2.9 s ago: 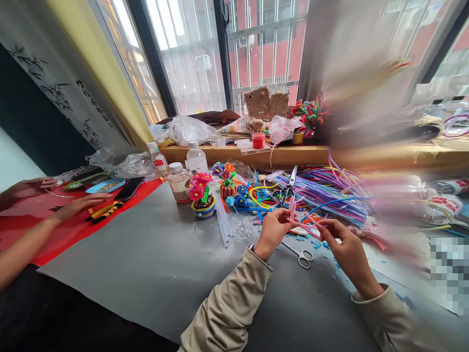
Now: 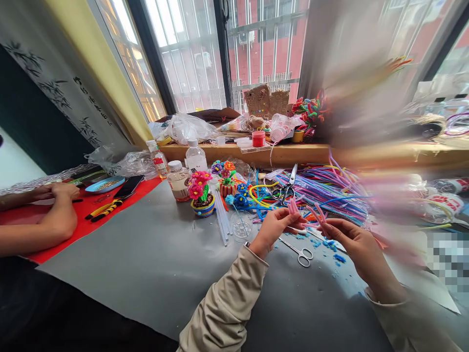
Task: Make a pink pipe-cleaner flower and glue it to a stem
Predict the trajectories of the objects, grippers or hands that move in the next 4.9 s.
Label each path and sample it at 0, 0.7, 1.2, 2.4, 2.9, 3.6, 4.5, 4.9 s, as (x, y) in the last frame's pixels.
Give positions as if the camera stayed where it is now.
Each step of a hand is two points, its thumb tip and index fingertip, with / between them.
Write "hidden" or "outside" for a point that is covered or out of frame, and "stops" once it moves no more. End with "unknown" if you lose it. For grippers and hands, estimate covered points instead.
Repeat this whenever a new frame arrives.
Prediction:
folded pink pipe-cleaner bundle: (295, 212) (308, 221) (308, 223) (308, 227) (322, 223) (316, 244) (301, 223) (298, 220)
left hand: (301, 214)/(302, 219) (310, 223)/(309, 222) (315, 230)/(314, 225) (314, 230)/(315, 235) (317, 231)/(312, 212) (319, 241)/(322, 246) (300, 219)/(305, 219) (298, 217)/(302, 216)
right hand: (324, 227)/(319, 224) (317, 231)/(312, 224) (314, 232)/(312, 228) (311, 234)/(307, 228) (320, 229)/(317, 227) (321, 241)/(309, 229) (297, 241)/(299, 250) (310, 233)/(314, 248)

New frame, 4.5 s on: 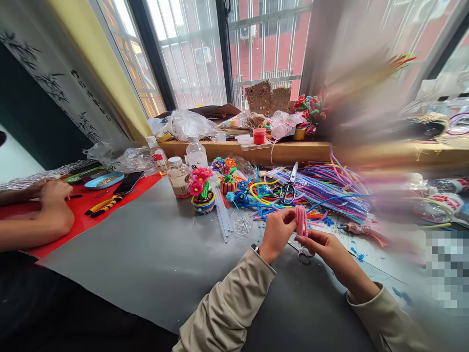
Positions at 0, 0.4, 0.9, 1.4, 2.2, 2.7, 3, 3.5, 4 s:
folded pink pipe-cleaner bundle: (301, 221) (299, 217) (311, 233) (310, 230) (315, 223) (310, 225) (310, 226) (310, 231) (310, 226)
left hand: (300, 216)/(305, 217) (299, 214)/(303, 213) (311, 229)/(315, 232) (311, 227)/(315, 226) (317, 232)/(317, 227) (311, 228)/(315, 234) (315, 230)/(316, 241) (320, 237)/(320, 244) (323, 233)/(323, 239)
right hand: (298, 238)/(299, 247) (310, 231)/(314, 246) (316, 226)/(310, 224) (313, 227)/(310, 226) (316, 225)/(313, 225) (315, 227)/(309, 221) (314, 227)/(310, 222) (314, 227)/(311, 226) (323, 221)/(316, 214)

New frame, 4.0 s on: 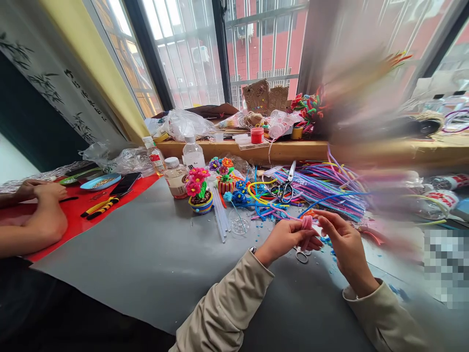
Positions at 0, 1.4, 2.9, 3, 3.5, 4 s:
folded pink pipe-cleaner bundle: (307, 225) (304, 237) (265, 198) (265, 198) (274, 203) (266, 201)
left hand: (320, 232)/(320, 238) (313, 223)/(317, 247) (273, 197)/(276, 197) (273, 198)/(277, 197) (293, 209)/(288, 200) (284, 202)/(280, 198)
right hand: (320, 220)/(314, 213) (309, 233)/(306, 213) (310, 223)/(309, 225) (311, 222)/(311, 225) (304, 229)/(304, 231) (311, 230)/(305, 229)

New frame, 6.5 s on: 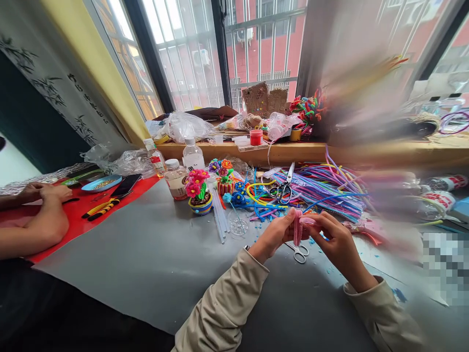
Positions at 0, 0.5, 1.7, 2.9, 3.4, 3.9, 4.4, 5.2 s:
left hand: (293, 209)/(310, 223) (297, 213)/(311, 225) (301, 220)/(309, 224) (310, 227)/(313, 235) (311, 227)/(311, 237) (312, 232)/(312, 244) (312, 237)/(316, 245) (305, 235)/(300, 241)
right hand: (307, 226)/(302, 222) (304, 230)/(301, 230) (310, 227)/(305, 233) (311, 227)/(308, 234) (310, 225)/(307, 230) (307, 228)/(300, 226) (307, 228)/(301, 228) (324, 219)/(321, 217)

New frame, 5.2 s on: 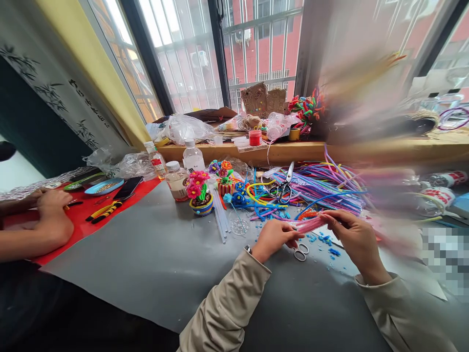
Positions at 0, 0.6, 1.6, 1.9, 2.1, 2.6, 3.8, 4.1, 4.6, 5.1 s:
folded pink pipe-cleaner bundle: (306, 226) (303, 232) (298, 222) (297, 220) (298, 220) (297, 223) (306, 227) stops
single pink pipe cleaner: hidden hidden hidden hidden hidden hidden (317, 238) (319, 241) (320, 250) hidden
left hand: (304, 233)/(300, 239) (314, 232)/(314, 253) (302, 222)/(304, 231) (300, 220)/(303, 227) (300, 220)/(304, 227) (298, 223)/(300, 227) (307, 228)/(313, 235) (308, 230)/(314, 239) (308, 230)/(317, 236) (306, 229)/(310, 237)
right hand: (323, 217)/(320, 215) (306, 228)/(301, 230) (307, 228)/(306, 229) (304, 225)/(304, 228) (305, 225)/(304, 228) (305, 232)/(293, 216) (315, 230)/(306, 224) (316, 230)/(310, 228) (315, 228)/(310, 225) (308, 235)/(302, 224)

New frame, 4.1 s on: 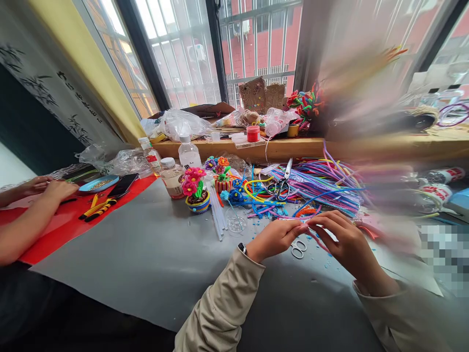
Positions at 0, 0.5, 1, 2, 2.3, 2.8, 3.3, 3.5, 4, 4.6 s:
left hand: (306, 228)/(311, 236) (305, 227)/(314, 234) (304, 226)/(308, 234) (302, 230)/(303, 225) (299, 229)/(298, 230) (299, 221)/(311, 238) (299, 221)/(306, 237) (298, 221)/(304, 236) (304, 230)/(310, 232) (302, 230)/(303, 237)
right hand: (314, 228)/(307, 226) (313, 226)/(308, 222) (306, 232)/(299, 222) (307, 230)/(303, 228) (306, 229)/(304, 228) (315, 229)/(308, 230) (315, 228)/(308, 227) (315, 228)/(309, 226) (308, 233)/(303, 227) (307, 231)/(306, 238)

